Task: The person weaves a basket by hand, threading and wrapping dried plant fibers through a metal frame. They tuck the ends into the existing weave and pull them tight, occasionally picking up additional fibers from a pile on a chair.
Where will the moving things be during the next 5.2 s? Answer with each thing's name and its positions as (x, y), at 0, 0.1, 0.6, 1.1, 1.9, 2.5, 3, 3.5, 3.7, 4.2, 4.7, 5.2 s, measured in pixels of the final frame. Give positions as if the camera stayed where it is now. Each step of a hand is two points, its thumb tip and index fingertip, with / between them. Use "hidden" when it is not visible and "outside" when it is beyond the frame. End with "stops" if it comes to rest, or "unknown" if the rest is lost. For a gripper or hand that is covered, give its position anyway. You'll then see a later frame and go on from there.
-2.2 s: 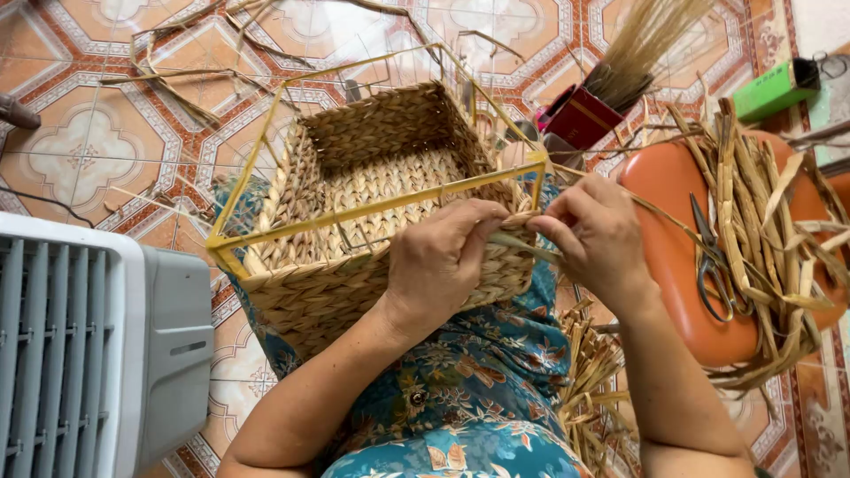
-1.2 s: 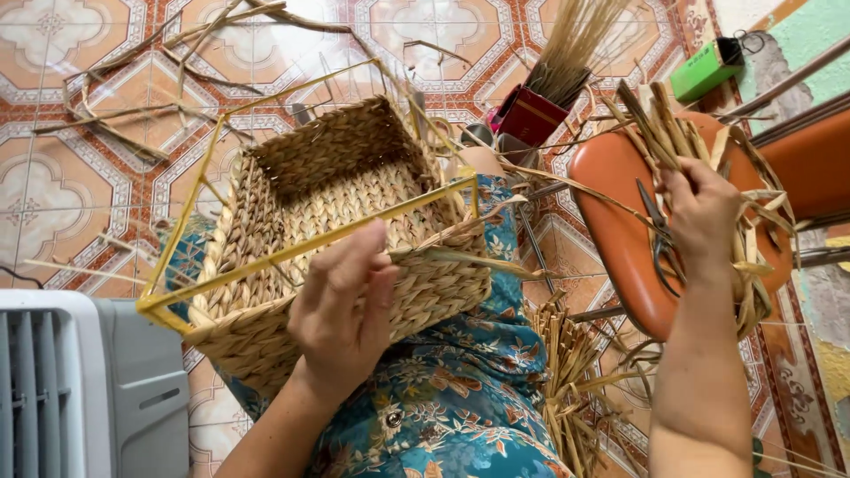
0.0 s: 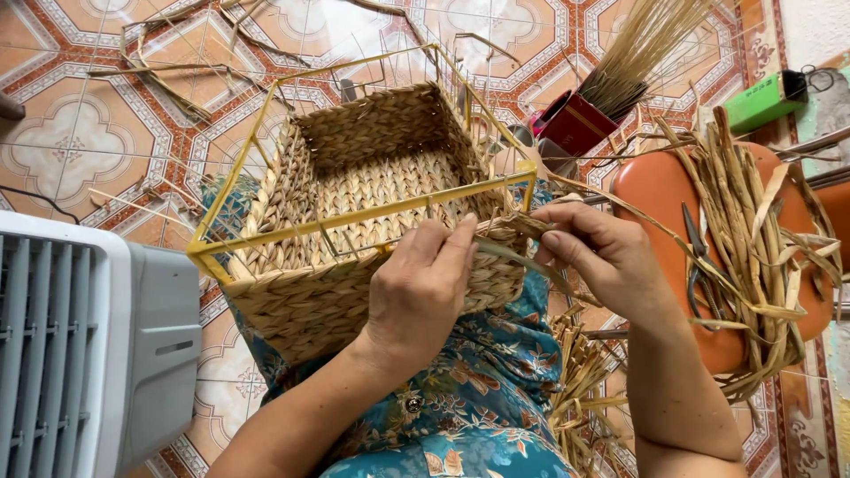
wide pale dried fiber strand: (670, 272) (670, 271) (673, 267) (647, 247) (650, 285) (576, 291) (571, 288) (642, 249) (632, 236) (571, 139) (579, 256) (555, 273)
short greenish dried fiber strand: (521, 260) (524, 261) (524, 261) (540, 241) (565, 211) (564, 223) (537, 215) hidden hidden hidden (543, 263) (544, 259)
left hand: (471, 248)/(470, 221) (482, 243)/(480, 213) (477, 250)/(475, 245) (473, 246)/(476, 244) (497, 230)/(491, 224) (506, 228)/(510, 218) (480, 242)/(480, 227) (532, 266)/(534, 214) (523, 235)/(519, 229) (521, 243)/(510, 232) (501, 232)/(501, 217) (386, 247)/(395, 225)
right hand: (552, 236)/(540, 222) (554, 236)/(540, 219) (532, 231)/(527, 209) (491, 236)/(499, 221) (529, 239)/(517, 214) (567, 229)/(578, 188) (568, 220)/(570, 207) (556, 247)/(559, 219) (587, 236)/(591, 233) (525, 211)/(528, 202) (544, 194)/(547, 184) (551, 185)/(536, 180)

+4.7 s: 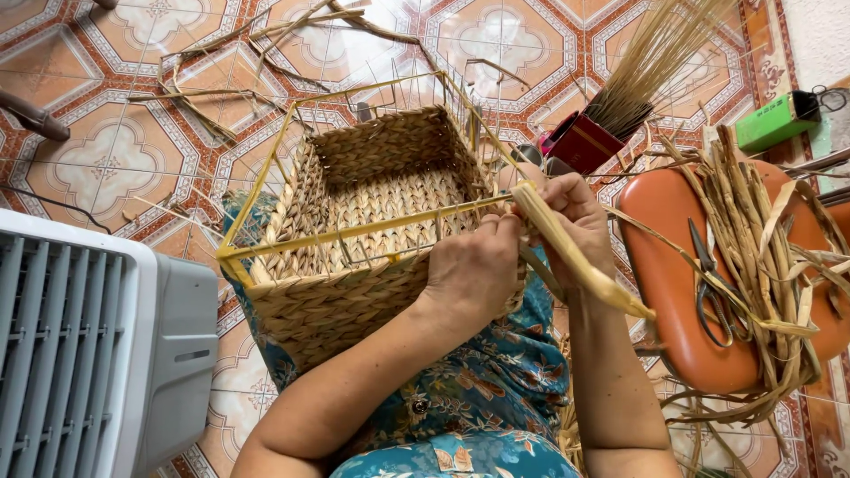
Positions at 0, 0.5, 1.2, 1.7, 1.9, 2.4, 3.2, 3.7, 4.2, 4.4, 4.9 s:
woven basket with yellow metal frame: (382, 232) (386, 221) (374, 227) (378, 226) (387, 223) (386, 217) (388, 221) (355, 222) (435, 239) (446, 212) (421, 208)
wide pale dried fiber strand: (578, 266) (555, 283) (584, 137) (579, 169) (597, 195) (618, 208) (586, 217) (609, 195) (451, 342) (383, 324) (369, 324)
short greenish dried fiber strand: (542, 272) (543, 268) (544, 263) (544, 263) (544, 263) (544, 263) hidden hidden (355, 197) (319, 176) (314, 225)
left hand: (501, 243)/(501, 229) (390, 254)/(398, 232) (205, 282)/(204, 268) (233, 279)/(232, 265) (253, 270)/(251, 256) (406, 299)/(412, 288) (522, 228)/(526, 210) (508, 186)/(502, 175) (233, 237)/(181, 248) (210, 203)/(195, 187) (264, 242)/(254, 218)
right hand: (543, 206)/(546, 197) (550, 198)/(535, 193) (575, 169)/(560, 158) (610, 159)/(596, 159) (615, 162)/(602, 172) (639, 163)/(630, 172) (586, 221)/(586, 205) (565, 209)/(565, 204) (646, 162)/(621, 160) (638, 204)/(633, 175) (564, 259)/(590, 228)

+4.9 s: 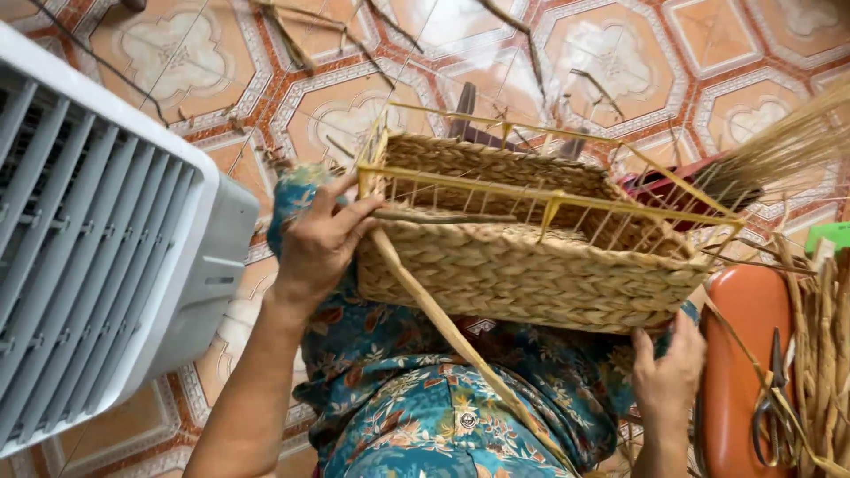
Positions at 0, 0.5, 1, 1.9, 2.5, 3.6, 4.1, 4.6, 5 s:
woven basket with yellow metal frame: (531, 232) (529, 228) (526, 230) (532, 232) (532, 230) (539, 228) (541, 226) (540, 223) (548, 228)
wide pale dried fiber strand: (458, 339) (461, 340) (455, 335) (573, 229) (591, 256) (614, 267) (593, 285) (589, 322) (502, 261)
short greenish dried fiber strand: (432, 218) (416, 239) (445, 183) (430, 212) (420, 232) hidden hidden hidden hidden
left hand: (376, 217)/(378, 190) (370, 211)/(370, 203) (381, 198)/(384, 194) (414, 215)/(417, 208) (415, 207)/(414, 206) (438, 210)/(438, 202) (420, 199)/(424, 199) (436, 197)/(439, 192) (453, 205)/(457, 199)
right hand: (640, 328)/(681, 308) (427, 229)/(414, 211) (390, 243)/(382, 224) (479, 223)/(464, 198) (431, 234)/(429, 217) (492, 214)/(481, 185) (442, 209)/(445, 182) (455, 218)/(452, 191) (487, 224)/(501, 222)

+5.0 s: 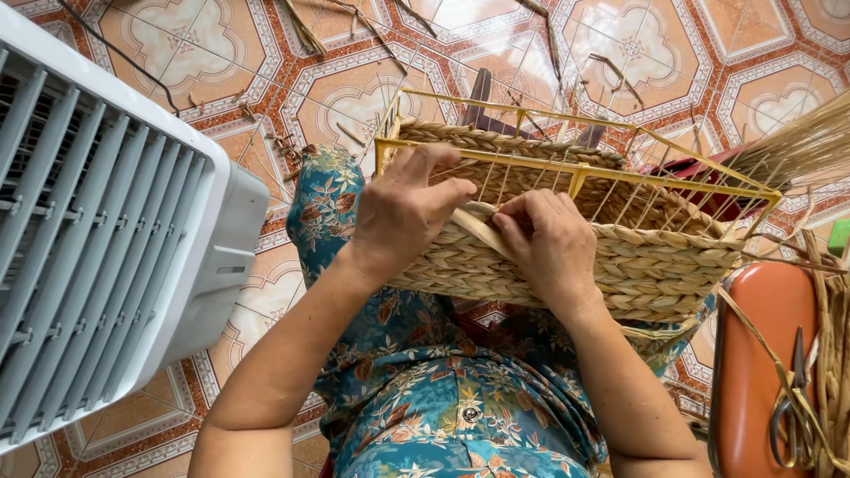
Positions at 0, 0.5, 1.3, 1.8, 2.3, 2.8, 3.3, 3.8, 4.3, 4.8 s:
woven basket with yellow metal frame: (558, 219) (548, 219) (537, 228) (526, 226) (552, 223) (538, 224) stops
wide pale dried fiber strand: (511, 252) (530, 273) (530, 273) (530, 273) (530, 273) (469, 245) (489, 289) (492, 231) (539, 218) (592, 203)
thin tan dried fiber strand: hidden hidden hidden (795, 257) (728, 260) (613, 265) (606, 271) (620, 289) (598, 279) (605, 285)
left hand: (462, 195)/(466, 189) (423, 171)/(398, 118) (373, 180)/(383, 155) (361, 175)/(366, 148) (403, 202)/(404, 194) (426, 207)/(421, 198) (430, 211)/(425, 209) (449, 220)/(460, 201) (452, 202)/(457, 195) (449, 197)/(454, 190)
right hand: (496, 215)/(511, 213) (627, 207)/(624, 203) (702, 293)/(678, 276) (799, 264)/(809, 266) (809, 232)/(817, 214) (463, 204)/(471, 194) (439, 208)/(451, 194) (494, 239)/(501, 228) (469, 192)/(477, 192) (496, 221)/(488, 196)

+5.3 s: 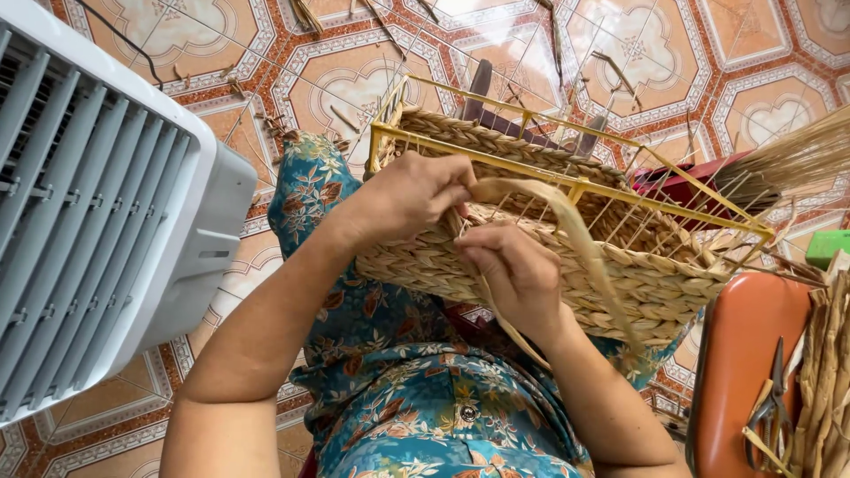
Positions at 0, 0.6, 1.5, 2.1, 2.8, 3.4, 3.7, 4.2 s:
wide pale dried fiber strand: (578, 232) (604, 151) (603, 255) (611, 285) (598, 266) (624, 275) (603, 294) (507, 243)
thin tan dried fiber strand: (518, 339) (528, 318) (529, 308) (534, 315) (522, 299) (668, 162) (668, 203) (618, 259)
left hand: (464, 191)/(468, 189) (461, 201)/(474, 197) (449, 171)/(444, 164) (497, 208)/(492, 197) (475, 186)/(475, 184) (483, 205)/(480, 199) (478, 198)/(486, 190) (476, 198)/(487, 196)
right hand: (477, 242)/(474, 234) (572, 194)/(580, 158) (659, 292)/(667, 286) (704, 365)/(717, 349) (513, 300)/(532, 275) (518, 222)/(516, 199) (514, 218)/(512, 209) (505, 212)/(505, 200)

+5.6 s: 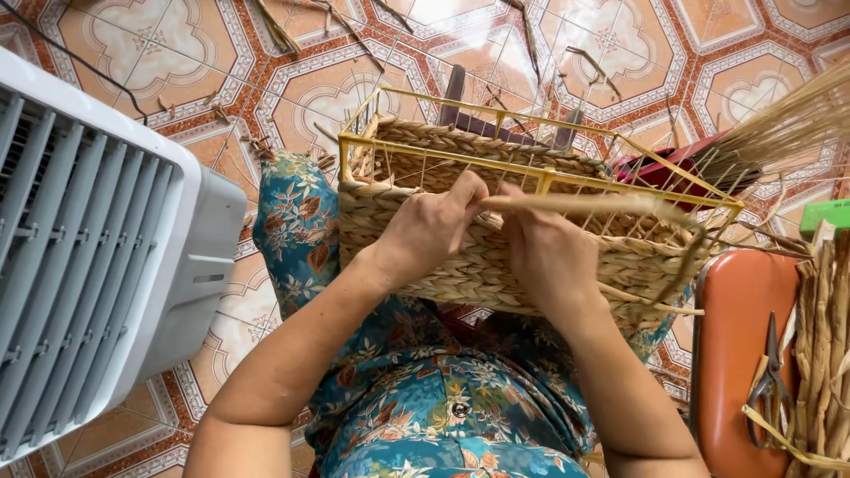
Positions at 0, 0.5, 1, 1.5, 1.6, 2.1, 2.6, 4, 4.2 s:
wide pale dried fiber strand: (611, 203) (572, 225) (564, 242) (553, 252) (529, 246) (536, 278) (555, 283) (614, 167) (615, 165)
thin tan dried fiber strand: (604, 288) (539, 311) (538, 309) (653, 178) (666, 161) (653, 215) (608, 259) (550, 264) (553, 266)
left hand: (478, 204)/(473, 199) (489, 203)/(492, 200) (474, 190)/(476, 181) (515, 212)/(505, 208) (509, 211)/(500, 207) (510, 211)/(510, 212) (520, 197)/(526, 196) (526, 207)/(515, 203) (526, 208)/(523, 207)
right hand: (509, 213)/(508, 196) (543, 233)/(558, 192) (559, 260)/(573, 250) (563, 237)/(561, 223) (540, 231)/(542, 219) (546, 245)/(558, 220) (592, 258)/(606, 254) (558, 198)/(553, 179) (557, 189)/(549, 187)

